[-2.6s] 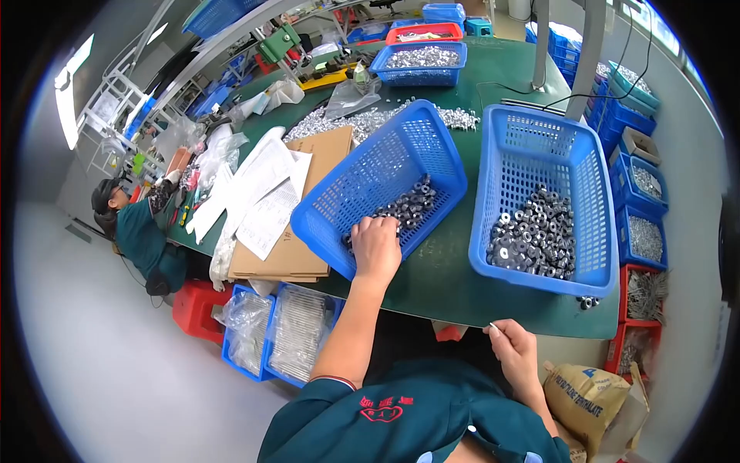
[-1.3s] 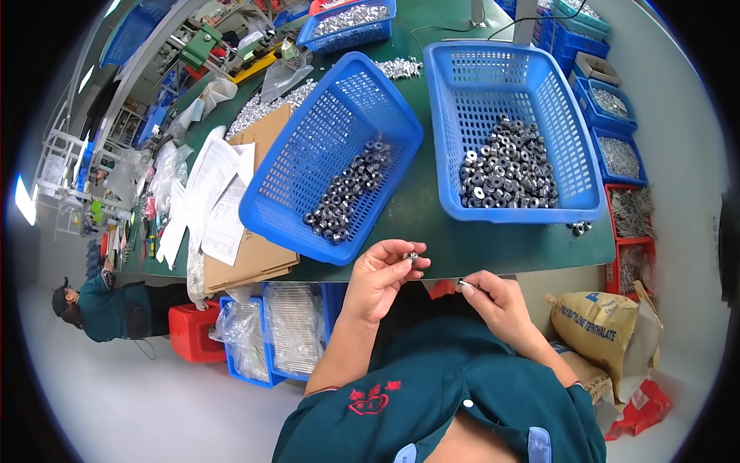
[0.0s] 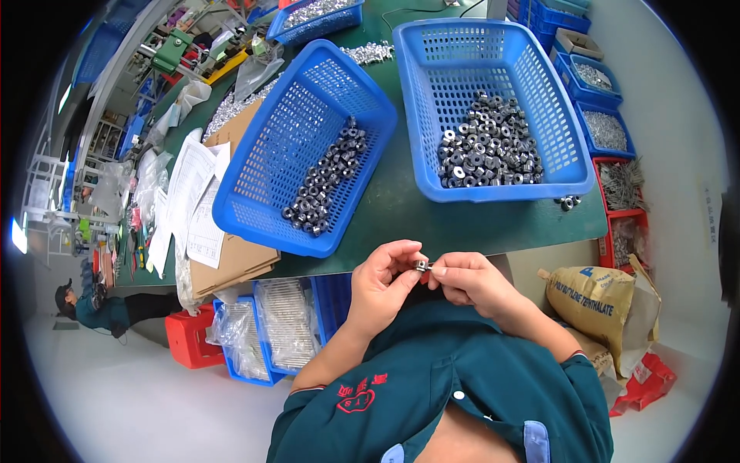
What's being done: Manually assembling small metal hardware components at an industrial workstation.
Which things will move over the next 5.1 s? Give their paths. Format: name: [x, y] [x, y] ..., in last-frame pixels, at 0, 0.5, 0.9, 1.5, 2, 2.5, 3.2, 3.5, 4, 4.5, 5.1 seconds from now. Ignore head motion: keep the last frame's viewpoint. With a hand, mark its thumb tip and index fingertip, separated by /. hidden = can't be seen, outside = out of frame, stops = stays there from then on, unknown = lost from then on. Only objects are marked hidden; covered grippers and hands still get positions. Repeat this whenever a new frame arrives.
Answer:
thin metal hand tool: [434, 269] [442, 263] [479, 236] [476, 255] [464, 262] [445, 258] [443, 266] [439, 262] [452, 264] [493, 232] [486, 252]
small round metal collar: hidden hidden hidden hidden hidden [389, 237] [420, 259] [421, 262] [433, 263] [461, 200] hidden
left hand: [418, 271]/[416, 244] [424, 268]/[441, 238] [442, 223]/[470, 199] [384, 151]/[385, 142] [339, 184]/[334, 176] [383, 245]/[382, 228] [417, 267]/[414, 245] [418, 268]/[413, 232] [423, 268]/[442, 231] [454, 201]/[474, 181] [393, 148]/[394, 139]
right hand: [436, 270]/[436, 284] [447, 271]/[455, 272] [478, 247]/[480, 242] [478, 258]/[481, 258] [465, 267]/[468, 264] [443, 265]/[448, 254] [436, 271]/[447, 272] [448, 258]/[447, 270] [451, 268]/[458, 269] [493, 239]/[495, 232] [489, 257]/[491, 252]

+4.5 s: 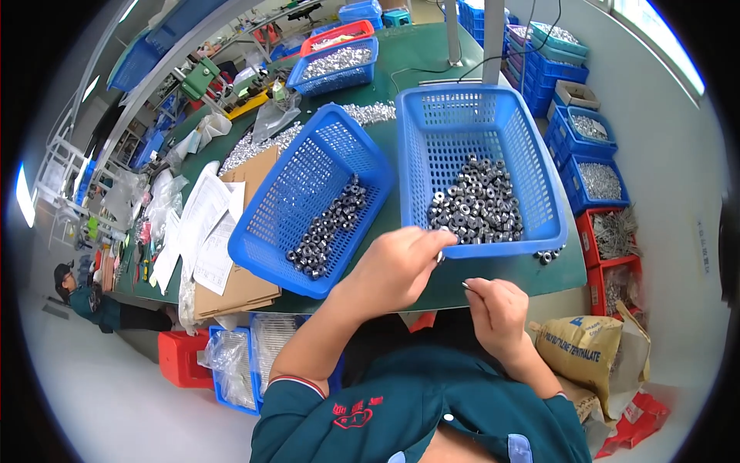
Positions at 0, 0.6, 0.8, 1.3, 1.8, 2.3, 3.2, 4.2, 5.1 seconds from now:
thin metal hand tool: [468, 286] [465, 304] [449, 309] [447, 313] [420, 313] [413, 317] hidden [459, 307] [449, 317]
small round metal collar: hidden hidden hidden [355, 243] [387, 301] [402, 315] hidden hidden hidden
left hand: [434, 258]/[451, 241] [387, 207]/[387, 199] [354, 235]/[346, 222] [360, 245]/[352, 239] [386, 310]/[383, 298] [404, 323]/[402, 315] [414, 309]/[419, 300] [359, 218]/[354, 208] [356, 242]/[349, 236]
right hand: [468, 292]/[470, 286] [468, 309]/[469, 304] [453, 311]/[456, 308] [449, 317]/[451, 314] [420, 317]/[423, 313] [414, 320]/[421, 321] [433, 314]/[436, 318] [460, 310]/[464, 309] [445, 318]/[449, 316]

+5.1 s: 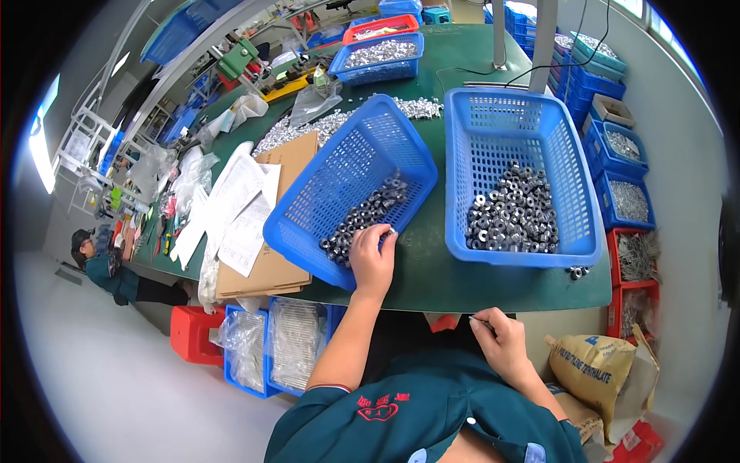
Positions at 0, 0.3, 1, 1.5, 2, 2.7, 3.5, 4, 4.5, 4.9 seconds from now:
thin metal hand tool: [479, 321] [471, 318] [452, 318] [455, 317] [453, 321] [458, 312] [502, 296] [531, 285] [515, 287] [516, 288]
small round metal collar: [391, 231] [413, 278] [434, 311] [438, 312] [441, 318] [440, 312] [490, 294] [525, 280] [508, 281] [512, 277]
left hand: [393, 235]/[387, 229] [411, 289]/[407, 273] [431, 314]/[433, 305] [437, 313]/[438, 304] [439, 322]/[440, 315] [433, 315]/[439, 307] [460, 304]/[462, 298] [518, 281]/[524, 274] [506, 292]/[507, 280] [506, 282]/[508, 276]
right hand: [474, 321]/[478, 320] [466, 319]/[470, 317] [445, 321]/[451, 317] [455, 318]/[459, 319] [453, 322]/[459, 323] [466, 311]/[463, 319] [473, 301]/[476, 302] [532, 286]/[528, 289] [520, 285]/[514, 293] [525, 285]/[518, 291]

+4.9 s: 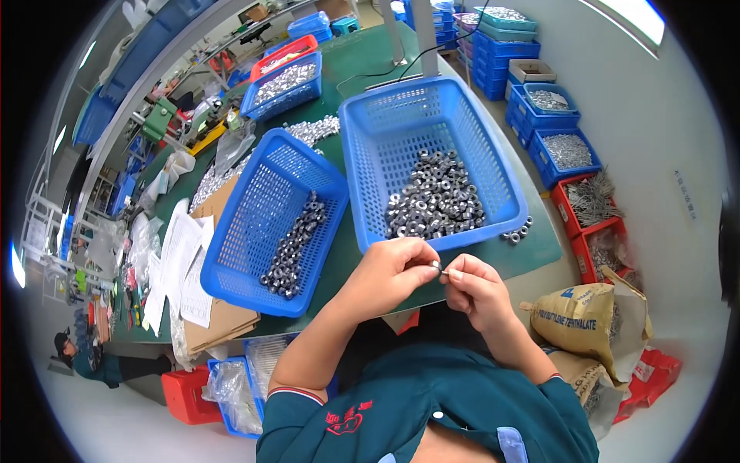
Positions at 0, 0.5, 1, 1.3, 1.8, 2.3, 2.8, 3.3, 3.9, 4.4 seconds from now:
thin metal hand tool: [446, 273] [441, 296] [441, 298] [431, 301] [422, 306] [384, 316] [390, 316] [385, 317] [454, 266] [448, 290]
small round metal collar: hidden hidden hidden hidden [329, 260] [369, 318] [378, 319] [378, 318] hidden hidden
left hand: [430, 271]/[432, 264] [436, 206]/[439, 199] [314, 224]/[315, 220] [314, 238]/[307, 234] [334, 263]/[325, 258] [372, 322]/[365, 314] [373, 321]/[373, 314] [373, 321]/[375, 312] [408, 243]/[416, 232] [403, 194]/[406, 183]
right hand: [455, 268]/[449, 276] [444, 297]/[442, 301] [445, 296]/[444, 301] [435, 301]/[433, 305] [424, 308]/[422, 310] [383, 319]/[384, 315] [389, 317]/[393, 326] [393, 320]/[397, 321] [457, 266]/[452, 272] [449, 291]/[448, 296]

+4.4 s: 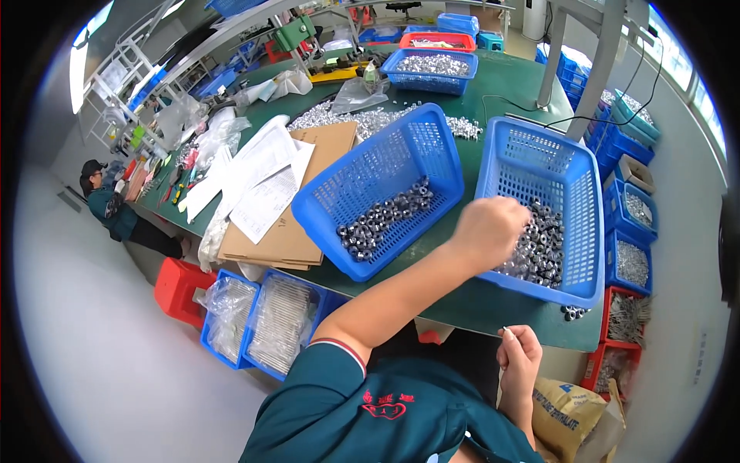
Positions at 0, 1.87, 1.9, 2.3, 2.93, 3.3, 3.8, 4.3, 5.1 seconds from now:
thin metal hand tool: [505, 330] [452, 333] [452, 333] [450, 326] [476, 329] [490, 330] [508, 331] [483, 328] [480, 335]
small round metal collar: hidden [435, 322] [435, 322] [441, 322] [454, 320] hidden hidden hidden hidden
left hand: [516, 229]/[524, 222] [433, 327]/[435, 319] [433, 328]/[435, 320] [437, 326]/[437, 319] [441, 320]/[452, 315] [484, 318]/[496, 309] [524, 247]/[527, 246] [387, 226]/[382, 217] [416, 248]/[419, 234]
right hand: [507, 331]/[502, 335] [446, 332]/[451, 332] [446, 332]/[451, 333] [453, 325]/[448, 335] [462, 331]/[465, 336] [505, 319]/[499, 326] [511, 331]/[505, 335] [486, 329]/[482, 333] [479, 334]/[475, 337]

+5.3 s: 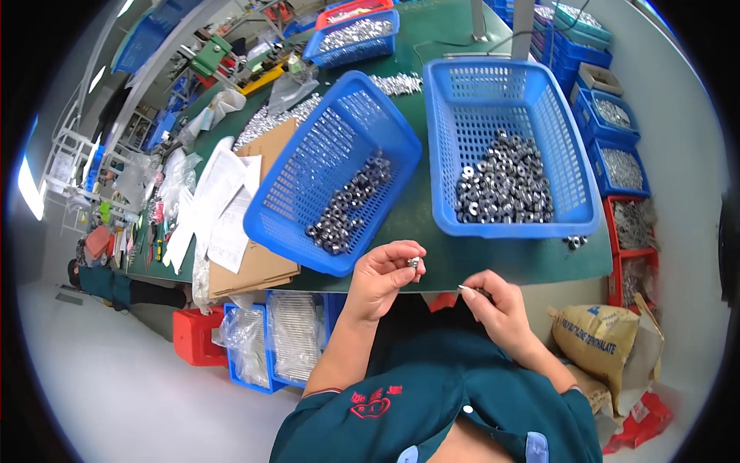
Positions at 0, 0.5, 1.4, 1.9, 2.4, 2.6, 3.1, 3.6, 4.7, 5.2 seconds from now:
thin metal hand tool: [469, 289] [455, 297] [444, 292] [446, 294] [469, 277] [489, 272] [490, 288] [471, 295] [446, 307] [447, 298]
small round metal collar: [413, 263] [432, 294] [433, 290] [433, 284] [462, 270] [489, 205] hidden hidden hidden hidden
left hand: [412, 273]/[414, 251] [422, 295]/[429, 268] [429, 296]/[434, 272] [427, 288]/[427, 266] [457, 276]/[459, 254] [487, 207]/[500, 200] [442, 187]/[443, 177] [375, 237]/[363, 225] [432, 311]/[429, 302] [431, 303]/[433, 295]
right hand: [464, 292]/[465, 293] [447, 300]/[453, 298] [446, 292]/[445, 304] [448, 296]/[451, 295] [476, 276]/[469, 289] [493, 272]/[485, 283] [493, 290]/[488, 296] [473, 296]/[469, 303] [445, 309]/[450, 307] [453, 297]/[450, 310]

